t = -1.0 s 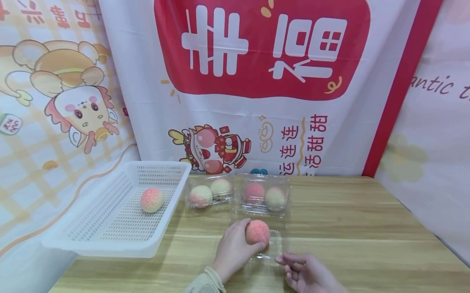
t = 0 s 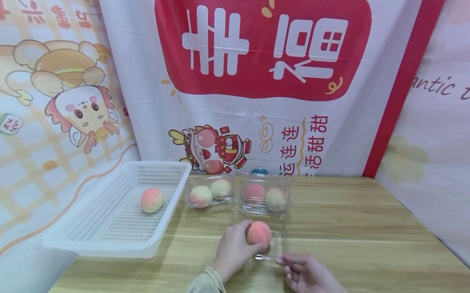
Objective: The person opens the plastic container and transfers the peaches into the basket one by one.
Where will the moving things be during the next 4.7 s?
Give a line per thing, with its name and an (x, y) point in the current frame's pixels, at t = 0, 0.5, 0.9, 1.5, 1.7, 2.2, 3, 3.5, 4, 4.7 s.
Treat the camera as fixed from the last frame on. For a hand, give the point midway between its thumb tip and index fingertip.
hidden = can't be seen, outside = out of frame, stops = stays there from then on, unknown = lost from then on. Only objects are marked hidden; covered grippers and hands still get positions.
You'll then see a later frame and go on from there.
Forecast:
open clear plastic clamshell container: (258, 238) (258, 238) (258, 236) (258, 234) (258, 235) (259, 232) (257, 227) stops

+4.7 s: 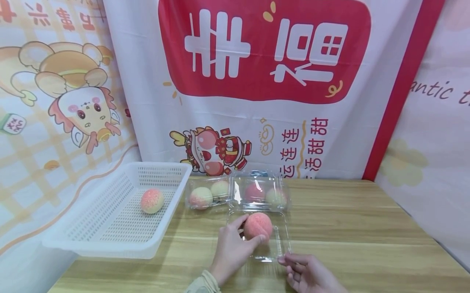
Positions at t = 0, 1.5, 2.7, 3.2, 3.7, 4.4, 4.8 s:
pink peach: (258, 227) (253, 211) (171, 154) (155, 189) (152, 221) stops
left hand: (255, 225) (248, 208) (171, 152) (152, 190) (153, 216) stops

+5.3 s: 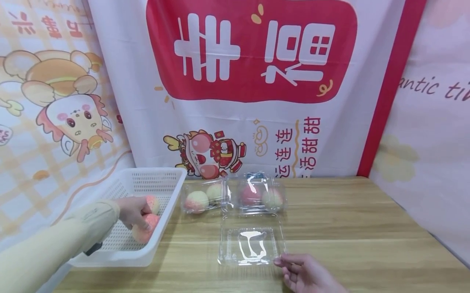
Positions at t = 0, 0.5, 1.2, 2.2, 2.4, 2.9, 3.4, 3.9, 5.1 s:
pink peach: (145, 228) (130, 228) stops
open clear plastic clamshell container: (252, 228) (252, 228) (250, 229) (248, 230) (249, 230) (249, 230) (249, 229) (250, 229) (300, 188)
right hand: (275, 255) (275, 256) (273, 257) (272, 258) (273, 257) (274, 256) (274, 257) (278, 248) (328, 205)

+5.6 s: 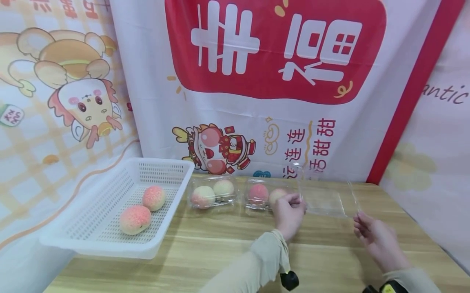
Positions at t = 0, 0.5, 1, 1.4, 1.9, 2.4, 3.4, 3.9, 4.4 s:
open clear plastic clamshell container: (324, 195) (319, 205) (324, 209) stops
left hand: (299, 200) (302, 206) (303, 210) (299, 214) (262, 196) (239, 202) (244, 202) stops
right hand: (352, 212) (353, 217) (355, 221) (356, 222) (358, 203) (299, 218) (289, 210) (287, 209) (289, 214)

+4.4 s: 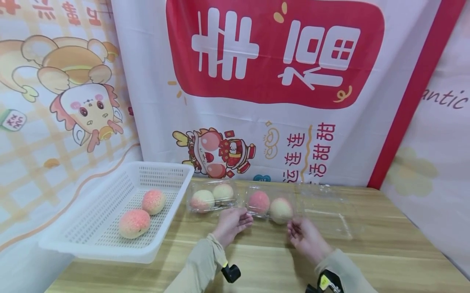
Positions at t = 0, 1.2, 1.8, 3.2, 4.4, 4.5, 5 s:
clear plastic container with two peaches: (269, 207) (261, 233) (260, 242) stops
left hand: (245, 210) (230, 243) (232, 255) (232, 259) (222, 237) (225, 237) (229, 234)
right hand: (288, 219) (286, 249) (289, 260) (278, 269) (268, 262) (268, 263) (269, 258)

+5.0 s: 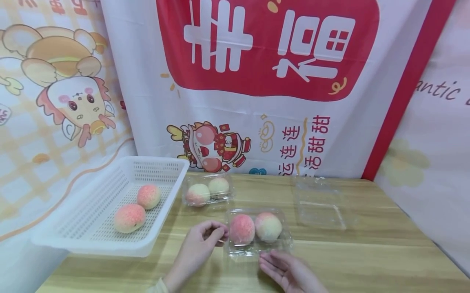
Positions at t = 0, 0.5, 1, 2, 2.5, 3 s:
left hand: (224, 228) (250, 240) (251, 244) stops

